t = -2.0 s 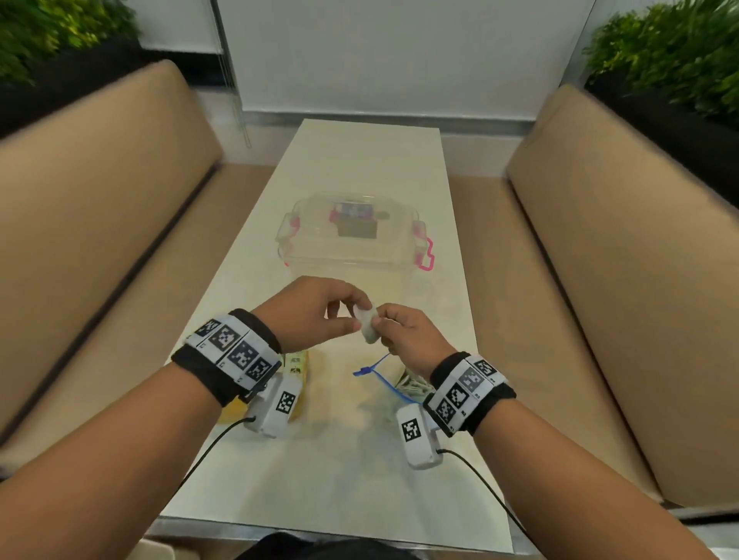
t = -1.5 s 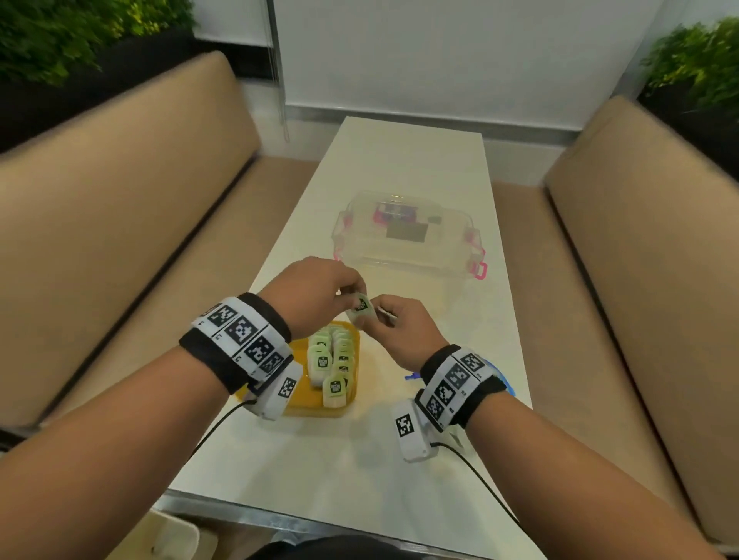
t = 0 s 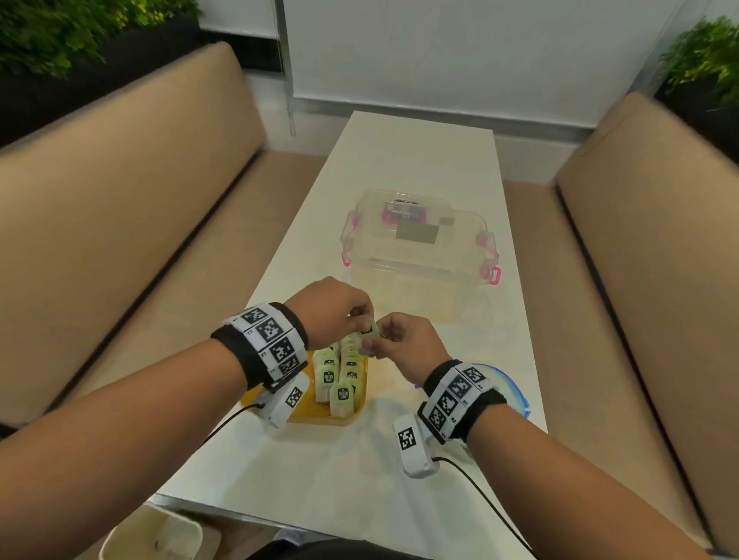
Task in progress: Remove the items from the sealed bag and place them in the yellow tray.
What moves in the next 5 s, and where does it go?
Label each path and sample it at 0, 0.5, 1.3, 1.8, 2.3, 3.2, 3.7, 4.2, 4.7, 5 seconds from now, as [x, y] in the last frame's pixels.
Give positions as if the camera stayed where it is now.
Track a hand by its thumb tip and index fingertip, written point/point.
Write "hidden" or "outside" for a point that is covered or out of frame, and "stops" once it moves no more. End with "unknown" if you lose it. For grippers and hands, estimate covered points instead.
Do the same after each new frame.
clear zip bag with blue seal: [503, 390] [503, 390] [503, 390] [494, 414] [494, 406] [502, 407] [498, 393] stops
small pale green packet: [368, 334] [309, 395] hidden hidden hidden hidden hidden hidden hidden hidden
small pale green packet: hidden hidden hidden hidden hidden [488, 378] [516, 370] [474, 351] [399, 335] [370, 336]
small pale green packet: hidden hidden hidden hidden hidden hidden hidden [485, 351] [426, 340] [400, 337]
left hand: [369, 320]/[369, 321] [314, 381]/[318, 372] [371, 335]/[376, 335] [468, 402]/[472, 380] [473, 421]/[455, 364] [483, 370]/[478, 370] [502, 359]/[505, 358] [475, 335]/[460, 325] [396, 321]/[399, 321] [361, 324]/[368, 325]
right hand: [365, 343]/[374, 338] [358, 360]/[370, 343] [418, 334]/[415, 329] [496, 416]/[506, 405] [500, 421]/[495, 374] [499, 403]/[504, 366] [493, 380]/[487, 363] [456, 357]/[469, 348] [394, 342]/[399, 334] [379, 336]/[378, 340]

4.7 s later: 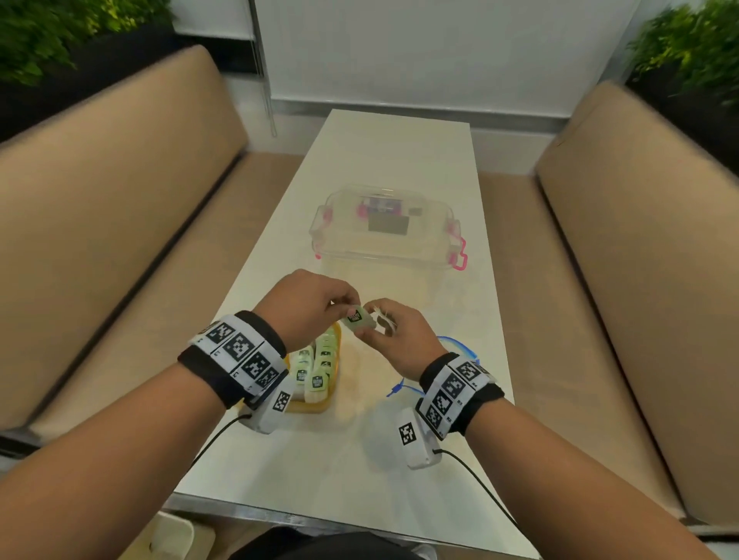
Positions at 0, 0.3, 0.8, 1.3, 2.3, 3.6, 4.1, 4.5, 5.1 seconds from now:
clear zip bag with blue seal: [455, 351] [455, 351] [455, 351] [455, 351] [455, 351] [452, 379] [454, 384] [456, 385] [439, 376]
small pale green packet: [357, 318] [330, 321] [290, 386] [293, 384] hidden hidden hidden hidden hidden
small pale green packet: [385, 322] [363, 321] [367, 310] [366, 316] [295, 385] stops
small pale green packet: hidden hidden hidden hidden hidden hidden hidden [445, 347] [455, 334]
left hand: [354, 305]/[357, 305] [321, 309]/[328, 310] [288, 367]/[298, 370] [315, 354]/[311, 351] [287, 379]/[284, 370] [444, 393]/[418, 345] [434, 380]/[421, 375] [438, 345]/[434, 350] [451, 341]/[450, 330]
right hand: [355, 326]/[361, 319] [342, 321]/[342, 326] [345, 311]/[359, 329] [368, 318]/[374, 331] [327, 365]/[333, 332] [458, 389]/[452, 351] [453, 391]/[453, 358] [452, 377]/[458, 343] [444, 341]/[434, 339]

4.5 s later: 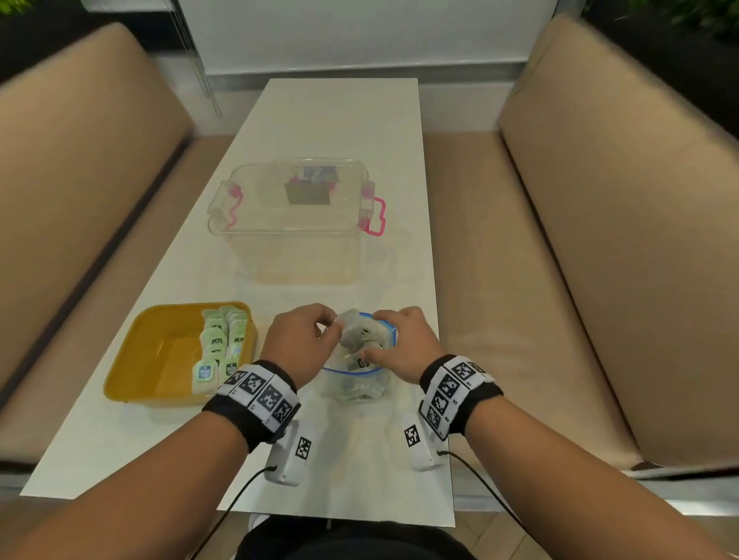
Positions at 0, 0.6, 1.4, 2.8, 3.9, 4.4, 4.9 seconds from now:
clear zip bag with blue seal: [358, 359] [168, 326] stops
small pale green packet: [348, 320] [354, 305] [244, 282] [195, 325] [142, 319] [142, 319] hidden
small pale green packet: hidden hidden [285, 289] [257, 313] [177, 295] [176, 296] [192, 321]
small pale green packet: hidden hidden [291, 291] [262, 315] [231, 288] [222, 291] [223, 294]
left hand: [341, 319]/[336, 324] [348, 313]/[346, 301] [238, 278]/[239, 279] [184, 307]/[186, 310] [171, 286]/[172, 285] [164, 284]/[169, 284] [174, 309]/[184, 310]
right hand: [362, 351]/[374, 315] [346, 313]/[338, 313] [260, 299]/[266, 298] [249, 321]/[260, 306] [194, 310]/[210, 291] [204, 298]/[210, 295] [220, 300]/[223, 304]

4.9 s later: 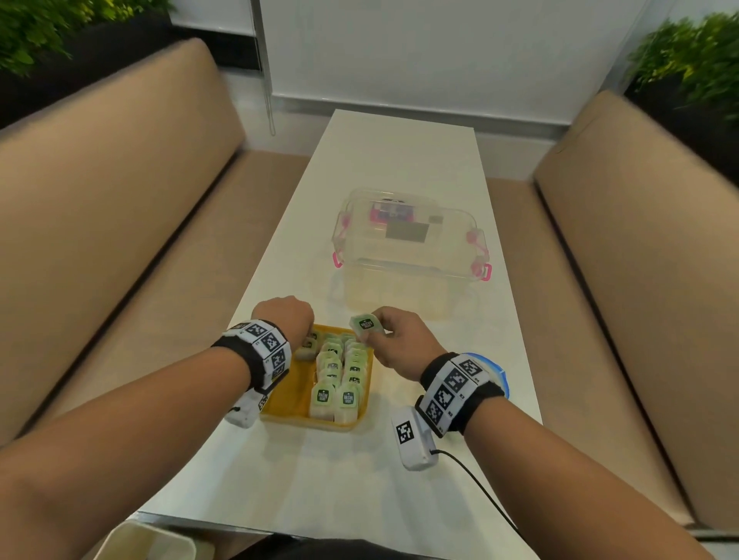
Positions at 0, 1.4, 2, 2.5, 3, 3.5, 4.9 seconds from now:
clear zip bag with blue seal: [490, 371] [490, 371] [490, 371] [513, 402] [513, 394] [511, 387] [476, 381]
small pale green packet: [366, 324] [309, 351] [311, 348] stops
left hand: [295, 330]/[299, 332] [294, 340]/[297, 346] [387, 316]/[370, 325] [456, 383]/[451, 355] [481, 412]/[447, 356] [497, 398]/[475, 383] [493, 362]/[491, 357]
right hand: [363, 330]/[367, 334] [362, 360]/[373, 331] [438, 333]/[430, 324] [494, 403]/[497, 385] [502, 405]/[492, 362] [489, 402]/[488, 361] [493, 385]/[494, 371]

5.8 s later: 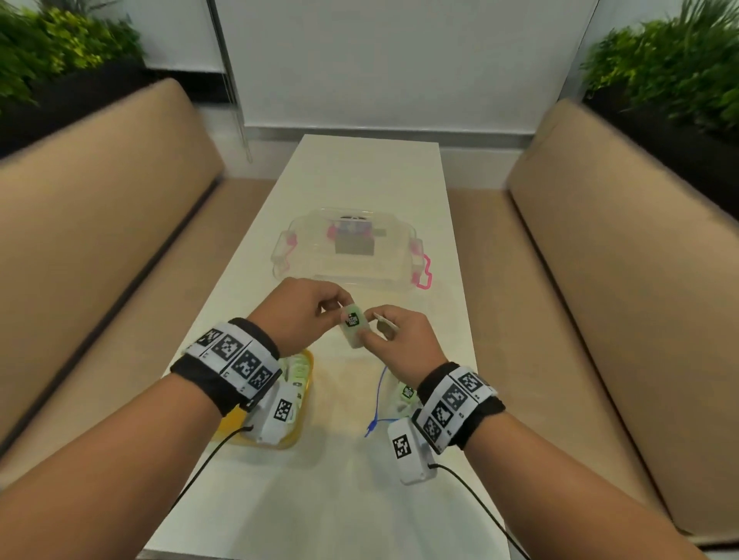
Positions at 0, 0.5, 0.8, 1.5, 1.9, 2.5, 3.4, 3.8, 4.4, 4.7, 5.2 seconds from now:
clear zip bag with blue seal: [397, 400] [397, 400] [397, 400] [397, 400] [397, 400] [397, 400] [397, 400] [411, 396] [426, 405] [414, 408] [409, 392]
small pale green packet: [353, 322] [247, 333] [224, 391] [248, 372] [233, 374] hidden hidden hidden hidden hidden hidden
small pale green packet: [386, 323] [306, 328] [286, 329] [267, 354] [261, 345] [237, 378] [246, 381] stops
left hand: [348, 309]/[351, 310] [237, 322]/[243, 326] [217, 376]/[222, 377] [241, 360]/[240, 359] [257, 344]/[259, 339] [226, 365]/[236, 367] [388, 376]/[394, 366] [392, 413]/[395, 366] [423, 391]/[429, 385] [424, 375]/[427, 376] [414, 350]/[416, 351]
right hand: [361, 329]/[360, 322] [290, 332]/[292, 316] [284, 333]/[288, 333] [267, 355]/[264, 358] [254, 349]/[254, 353] [298, 360]/[310, 342] [420, 356]/[421, 342] [422, 426]/[422, 369] [418, 428]/[424, 374] [416, 408]/[423, 368] [408, 380]/[411, 370]

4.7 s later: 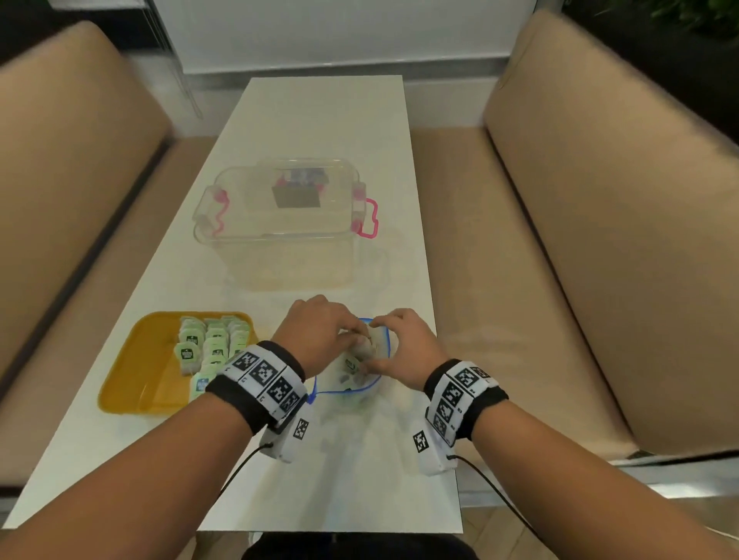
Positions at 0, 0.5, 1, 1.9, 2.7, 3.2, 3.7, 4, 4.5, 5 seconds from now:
clear zip bag with blue seal: [350, 367] [329, 352] stops
small pale green packet: hidden [355, 321] [327, 312] [183, 289] [159, 371] [179, 366] hidden hidden hidden hidden
small pale green packet: hidden hidden hidden [223, 288] [231, 289] [235, 304] [224, 296] [216, 291] [159, 339] hidden
small pale green packet: hidden hidden hidden [228, 291] [240, 301] [247, 306] [253, 300] [254, 297] [231, 302] [233, 305]
left hand: [363, 331]/[369, 332] [346, 306]/[350, 306] [321, 292]/[325, 301] [172, 272]/[178, 276] [151, 360]/[160, 355] [177, 357]/[180, 347] [213, 287]/[217, 288] [205, 276]/[213, 276] [155, 328]/[154, 327] [162, 347]/[172, 352]
right hand: [360, 366]/[369, 323] [344, 338]/[348, 327] [328, 334]/[315, 322] [188, 295]/[198, 290] [228, 300]/[221, 300] [225, 302]/[236, 309] [210, 316]/[236, 301] [219, 303]/[228, 307] [219, 308]/[222, 310] [231, 303]/[228, 309]

